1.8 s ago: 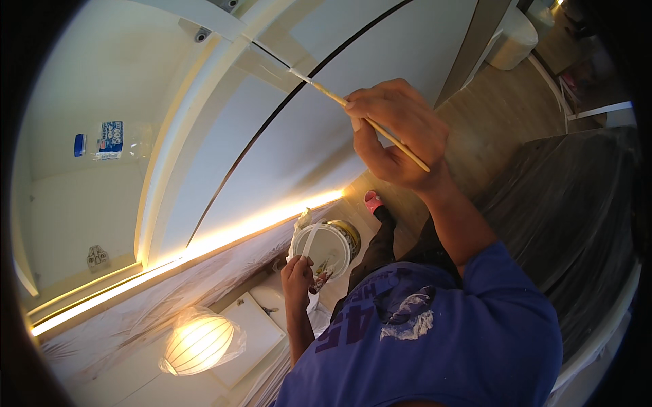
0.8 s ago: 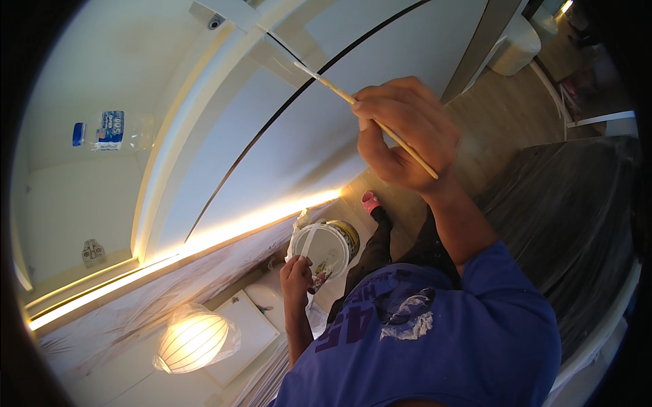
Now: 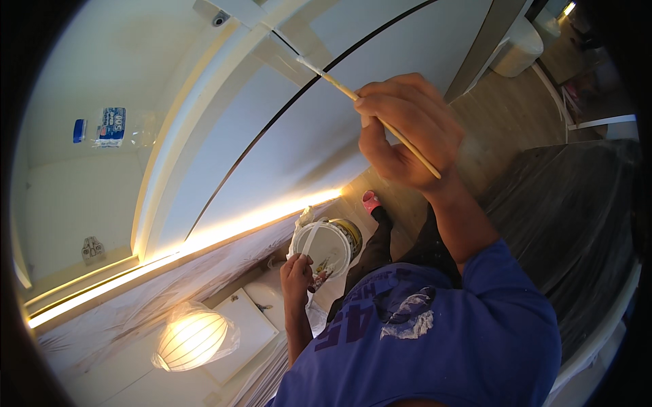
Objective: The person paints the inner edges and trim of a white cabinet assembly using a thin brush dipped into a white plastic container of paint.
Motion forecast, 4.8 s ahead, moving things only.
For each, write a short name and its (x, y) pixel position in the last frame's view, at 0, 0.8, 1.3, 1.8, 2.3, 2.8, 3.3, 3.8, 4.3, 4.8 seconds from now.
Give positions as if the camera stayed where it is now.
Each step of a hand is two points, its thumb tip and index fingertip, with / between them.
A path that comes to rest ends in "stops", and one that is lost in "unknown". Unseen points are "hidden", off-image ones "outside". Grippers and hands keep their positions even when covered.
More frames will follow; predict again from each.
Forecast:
thin wooden paintbrush: (371, 112) (368, 113) (370, 111) (373, 116) (369, 116) (376, 185) (352, 216) (334, 238) (320, 254) (339, 256)
white plastic paint bucket: (326, 250) (326, 250) (325, 250) (326, 251) (325, 249) (324, 248) (310, 256) (304, 254) (286, 267) (288, 271)
left hand: (302, 257)/(311, 263) (303, 257)/(311, 263) (304, 256)/(312, 263) (303, 256)/(312, 263) (304, 256)/(313, 262) (305, 254)/(315, 262) (304, 249)/(316, 257) (301, 243)/(313, 244) (281, 259)/(293, 262) (280, 263)/(293, 268)
right hand: (372, 112)/(369, 105) (370, 115)/(368, 107) (369, 110)/(366, 102) (375, 118)/(371, 109) (370, 116)/(367, 108) (379, 186)/(371, 181) (343, 242)/(341, 242) (326, 243)/(320, 238) (323, 256)/(317, 254) (346, 255)/(337, 256)

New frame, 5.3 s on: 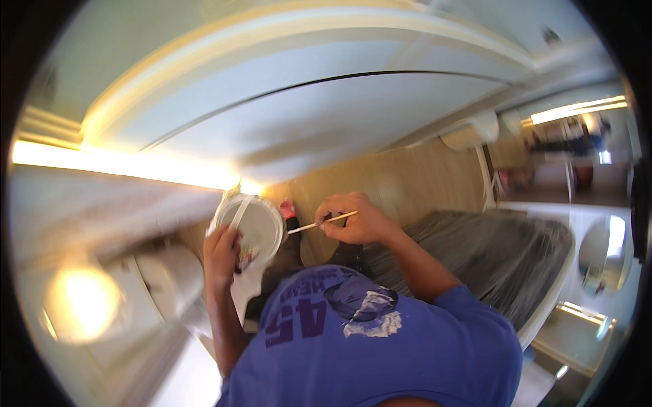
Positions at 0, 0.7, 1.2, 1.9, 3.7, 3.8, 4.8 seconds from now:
thin wooden paintbrush: (322, 223) (427, 137) (420, 128) stops
white plastic paint bucket: (250, 230) (253, 236) (265, 228) (257, 233) hidden hidden (259, 234)
left hand: (235, 228)/(242, 238) (221, 232)/(229, 241) (230, 228)/(237, 238) (228, 231)/(235, 240) unknown
right hand: (330, 224)/(325, 219) (423, 140)/(433, 135) (415, 129)/(425, 125) stops

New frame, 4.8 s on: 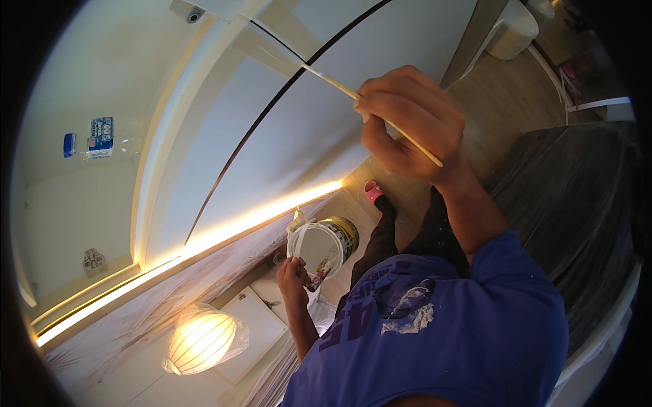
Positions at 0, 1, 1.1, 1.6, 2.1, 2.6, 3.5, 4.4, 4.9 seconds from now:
thin wooden paintbrush: (374, 110) (377, 109) (379, 109) (374, 108) (372, 106) (370, 106) (355, 86) (331, 238) (421, 174)
white plastic paint bucket: (323, 250) (322, 249) (322, 249) (323, 248) (322, 248) (323, 247) (324, 247) (322, 246) (340, 238)
left hand: (295, 259)/(304, 265) (295, 258)/(304, 264) (295, 258)/(304, 263) (295, 258)/(304, 263) (295, 258)/(304, 263) (296, 258)/(306, 263) (298, 256)/(307, 261) (312, 248)/(322, 254) (323, 233)/(330, 243)
right hand: (375, 110)/(371, 105) (376, 110)/(371, 104) (378, 109)/(374, 103) (374, 108)/(369, 103) (373, 106)/(368, 101) (373, 106)/(367, 100) (363, 94)/(355, 80) (337, 235)/(327, 233) (421, 182)/(423, 173)

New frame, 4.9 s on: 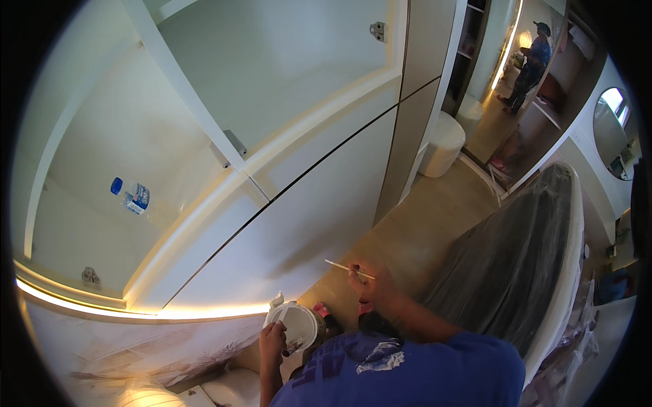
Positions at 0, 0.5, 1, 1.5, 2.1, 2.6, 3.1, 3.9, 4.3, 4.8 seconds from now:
thin wooden paintbrush: (349, 269) (337, 290) hidden hidden (288, 325) (278, 332) (281, 334) (290, 333) (294, 328) (293, 262)
white plastic paint bucket: (293, 328) (303, 297) (298, 306) (293, 311) (256, 331) (242, 333) (254, 338) (258, 337) (254, 337) (253, 344)
left hand: (279, 323)/(285, 331) (287, 287)/(297, 299) (291, 290)/(300, 303) (288, 296)/(297, 308) (251, 317)/(261, 328) (236, 326)/(247, 336) (242, 334)/(247, 343) (232, 333)/(238, 341) (228, 335)/(234, 342) (226, 340)/(232, 347)
right hand: (350, 274)/(351, 268) (342, 292)/(336, 286) (317, 302)/(312, 303) (296, 304)/(298, 303) (294, 326)/(292, 324) (285, 337)/(282, 333) (287, 337)/(286, 334) (296, 332)/(294, 331) (301, 321)/(298, 322) (316, 266)/(312, 260)

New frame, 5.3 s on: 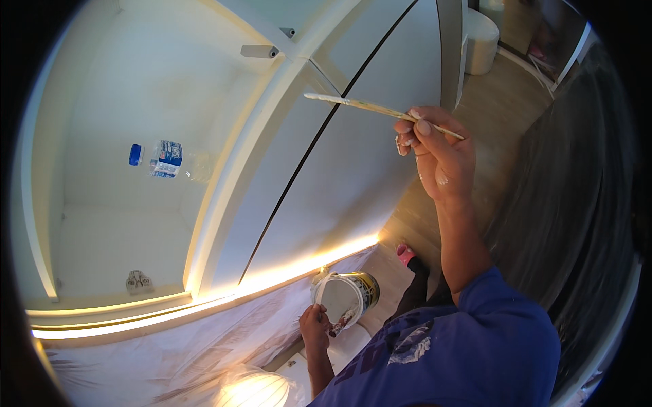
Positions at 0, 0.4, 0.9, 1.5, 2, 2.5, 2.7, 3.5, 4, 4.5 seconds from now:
thin wooden paintbrush: (385, 111) (380, 96) (359, 118) (355, 130) (355, 125) (356, 121) (351, 130) (357, 115) stops
right hand: (426, 120)/(412, 111) (435, 99)/(420, 95) (357, 122)/(357, 115) (342, 133)/(343, 121) (343, 126)/(343, 114) (343, 120)/(345, 108) (338, 128)/(338, 120) (344, 114)/(345, 105) stops

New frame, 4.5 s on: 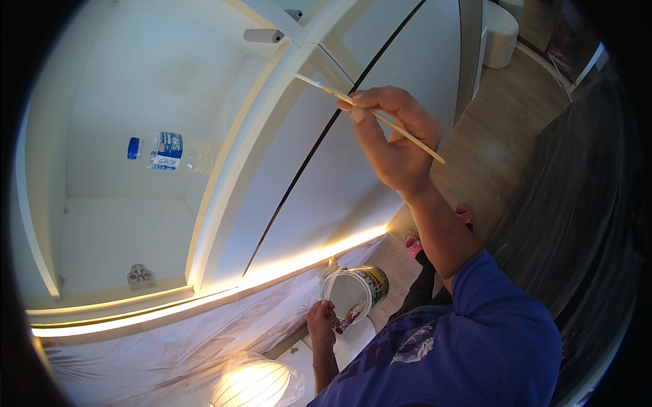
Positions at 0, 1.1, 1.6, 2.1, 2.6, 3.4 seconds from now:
thin wooden paintbrush: (372, 112) (374, 107) (382, 97) (364, 125) stops
right hand: (357, 112)/(358, 101) (359, 106)/(359, 97) (368, 95)/(370, 85) (349, 123)/(348, 117) (350, 120)/(349, 111) (351, 123)/(350, 112)

